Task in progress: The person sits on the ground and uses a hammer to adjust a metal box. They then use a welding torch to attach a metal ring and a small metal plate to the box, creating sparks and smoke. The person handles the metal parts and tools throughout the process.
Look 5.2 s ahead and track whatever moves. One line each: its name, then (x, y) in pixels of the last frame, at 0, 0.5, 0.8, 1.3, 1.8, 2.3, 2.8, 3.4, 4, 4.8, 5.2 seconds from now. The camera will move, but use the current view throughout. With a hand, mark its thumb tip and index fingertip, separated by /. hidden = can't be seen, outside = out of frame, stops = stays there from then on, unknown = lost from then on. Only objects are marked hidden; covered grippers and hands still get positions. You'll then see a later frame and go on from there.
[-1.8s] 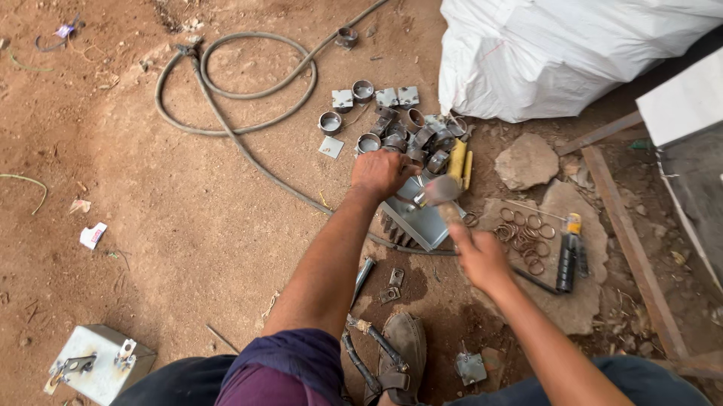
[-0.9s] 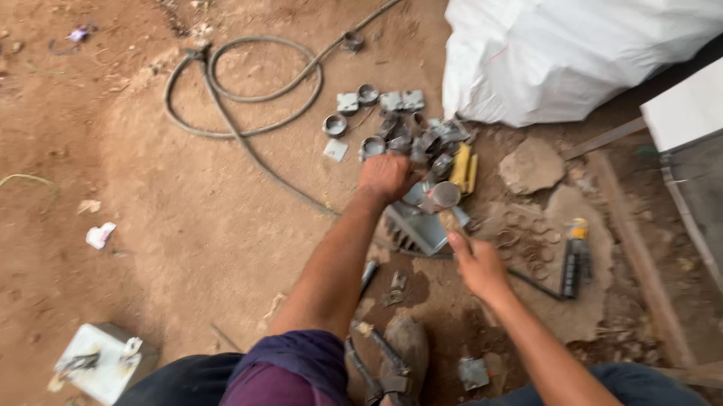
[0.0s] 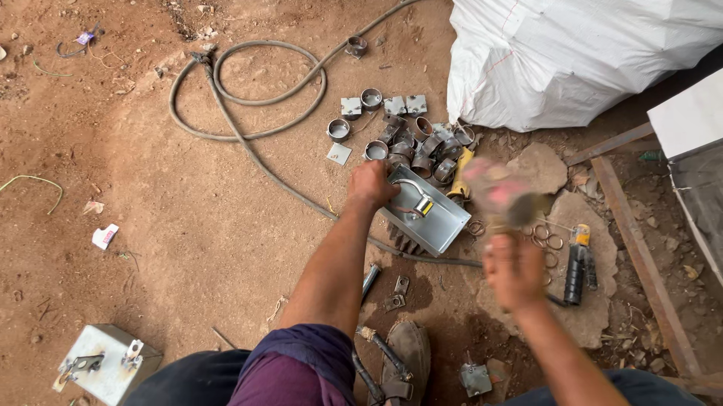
silver metal box: (426, 212) (423, 215) (422, 211) (428, 213) (425, 217) (423, 218) (427, 215) (423, 217) (422, 218) (405, 200) (403, 191)
wooden-handled hammer: (503, 220) (463, 216) (459, 206) (446, 222) (446, 215) (448, 217) (454, 218) (439, 227) (488, 237) (449, 257) (448, 254)
left hand: (397, 189)/(389, 173) (395, 187)/(390, 174) (391, 186)/(390, 174) (395, 187)/(390, 175) (393, 187)/(390, 174) (391, 186)/(390, 174) (390, 184)/(391, 174) (393, 186)/(392, 173) (408, 185)/(397, 182) (436, 242)/(419, 239) (430, 208)/(417, 217)
right hand: (489, 235)/(482, 259) (460, 227)/(462, 257) (458, 224)/(461, 251) (450, 237)/(452, 259) (451, 233)/(455, 257) (450, 232)/(453, 253) (453, 233)/(454, 247) (441, 239)/(450, 265) (482, 253)/(480, 274) (454, 277)/(464, 267) (452, 275)/(464, 265)

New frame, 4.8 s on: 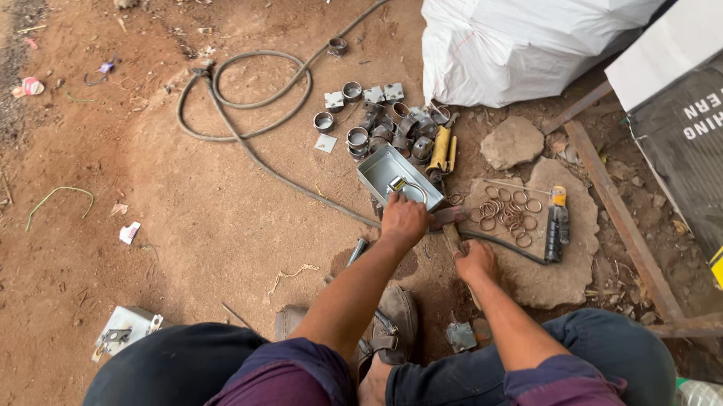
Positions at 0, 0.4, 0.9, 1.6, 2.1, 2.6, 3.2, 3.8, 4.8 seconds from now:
silver metal box: (398, 180) (393, 171) (372, 166) (379, 173) (384, 172) (373, 171) (386, 171) stops
wooden-handled hammer: (452, 237) (451, 235) (454, 235) (447, 253) stops
yellow and black welding electrode holder: (556, 224) (556, 224) (556, 224) (556, 224) (557, 218) (568, 214) (518, 222) (440, 223) (447, 217)
left hand: (429, 217)/(415, 217) (420, 185)/(410, 195) (338, 149)/(352, 160) (345, 138)/(348, 166) (359, 132)/(349, 169) (346, 133)/(349, 164) (367, 134)/(364, 167) (372, 132)/(371, 166) (371, 133)/(369, 165)
right hand: (456, 254)/(466, 245) (453, 252)/(466, 243) (450, 257)/(467, 242) (476, 216)/(495, 209) (547, 214)/(570, 226) (573, 197)/(567, 203) (497, 233)/(516, 202) (435, 245)/(461, 223) (440, 240)/(465, 219)

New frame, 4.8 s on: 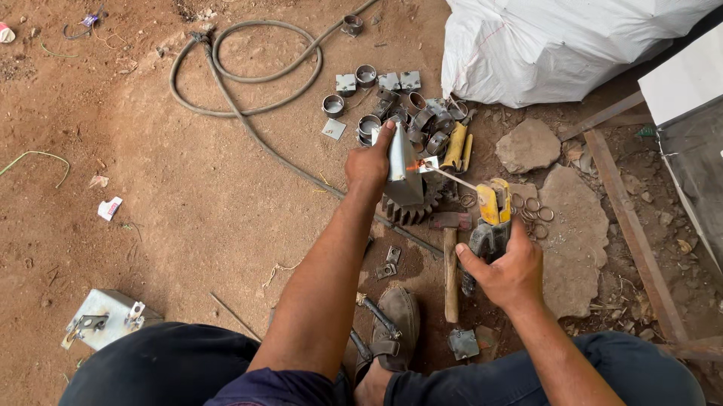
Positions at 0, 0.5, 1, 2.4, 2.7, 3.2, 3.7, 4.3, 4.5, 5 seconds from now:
silver metal box: (403, 166) (403, 166) (400, 165) (380, 174) (366, 191) stops
yellow and black welding electrode holder: (490, 229) (486, 230) (486, 231) (512, 236) (458, 241) (434, 225) (429, 223) stops
left hand: (392, 126)/(385, 160) (391, 126)/(387, 162) (390, 127)/(384, 165) (341, 142)/(353, 164) (312, 168)/(337, 179) (314, 172)/(338, 186) (313, 177)/(336, 191) (311, 175)/(335, 188) (312, 176)/(334, 190) (312, 177)/(338, 184)
right hand: (462, 246)/(489, 226) (457, 249)/(484, 227) (460, 251)/(486, 230) (480, 244)/(501, 236) (444, 240)/(452, 234) (417, 239)/(430, 240) (408, 237)/(422, 236) stops

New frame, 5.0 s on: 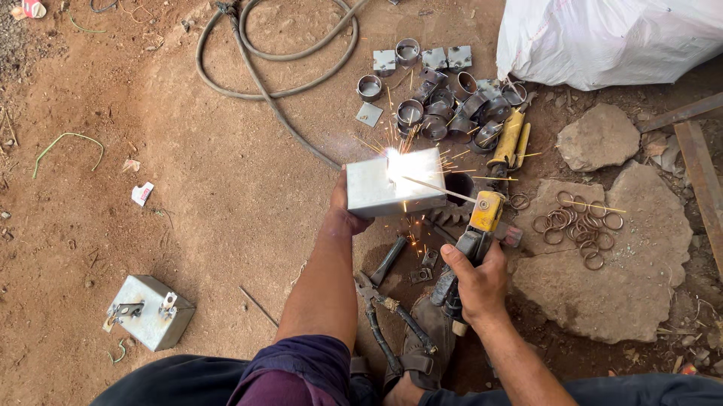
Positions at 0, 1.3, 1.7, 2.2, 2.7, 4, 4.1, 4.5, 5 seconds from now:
silver metal box: (395, 183) (402, 182) (411, 183) (409, 183) (410, 181) (418, 171) stops
yellow and black welding electrode holder: (472, 241) (489, 254) (496, 264) (490, 263) (490, 264) (570, 271) (552, 282) (523, 267) (516, 262)
left hand: (342, 167)/(370, 174) (340, 182)/(363, 187) (347, 192)/(373, 182) (351, 191)/(378, 181) (348, 190)/(374, 176) (390, 170)/(398, 185) (394, 178)/(397, 190) (396, 181)/(395, 197) (398, 182)/(395, 195)
right hand: (447, 248)/(461, 247) (458, 258)/(481, 251) (463, 268)/(487, 261) (458, 271)/(482, 263) (457, 271)/(482, 263) (528, 275)/(559, 266) (515, 287)/(545, 277) (487, 276)/(518, 266) (481, 272)/(509, 266)

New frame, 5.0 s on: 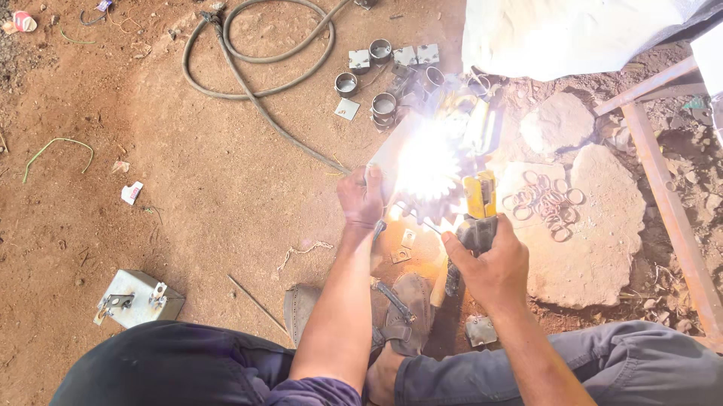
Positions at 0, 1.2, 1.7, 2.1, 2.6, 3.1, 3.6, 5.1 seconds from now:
silver metal box: (398, 156) (401, 157) (402, 156) (403, 157) (422, 163) (436, 162) stops
wooden-handled hammer: (444, 268) (444, 268) (444, 268) (444, 268) (444, 268) (444, 268) (444, 268) (450, 283)
yellow and black welding electrode holder: (478, 227) (475, 228) (503, 223) (501, 223) (532, 218) (522, 221) (493, 217) (492, 220)
left hand: (376, 166)/(375, 182) (378, 170)/(375, 185) (376, 169)/(376, 184) (376, 169)/(375, 186) (369, 144)/(392, 162) (386, 142)/(389, 163) (376, 167)/(384, 177) (493, 236)/(500, 237)
right hand: (447, 237)/(474, 232) (445, 239)/(469, 233) (470, 227)/(496, 220) (466, 229)/(492, 222) (496, 215)/(520, 216) (491, 221)/(515, 220) (464, 225)/(490, 220) (462, 223)/(491, 212)

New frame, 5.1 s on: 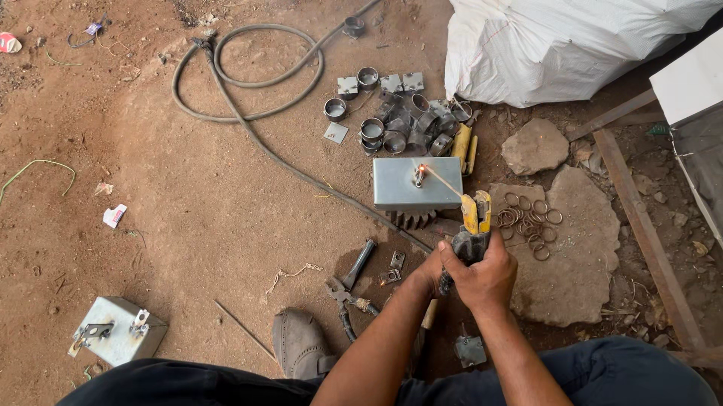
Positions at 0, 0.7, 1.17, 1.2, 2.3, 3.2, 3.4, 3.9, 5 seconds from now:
wooden-handled hammer: (432, 304) (432, 306) (433, 307) (433, 307) (453, 193) (477, 229) (483, 267) (470, 301) (470, 301)
yellow and black welding electrode holder: (471, 239) (472, 240) (480, 242) (486, 242) (699, 165) (689, 254) (649, 267) (590, 262) (590, 237)
small metal plate with hole: (396, 259) (396, 259) (396, 259) (396, 259) (396, 259) (396, 259) (396, 259) (396, 259) (392, 243)
left hand: (472, 252)/(478, 253) (467, 253)/(476, 256) (467, 256)/(467, 263) (467, 254)/(468, 263) (313, 232)/(299, 239) (524, 244)/(514, 212) (547, 305)/(542, 297) (371, 274)/(365, 271) (403, 234)/(399, 232)
right hand: (442, 243)/(470, 232) (443, 245)/(468, 239) (450, 245)/(476, 238) (457, 243)/(482, 235) (659, 248)/(672, 246) (693, 235)/(683, 230) (710, 239)/(647, 243) (605, 234)/(603, 234) (558, 235)/(582, 231)

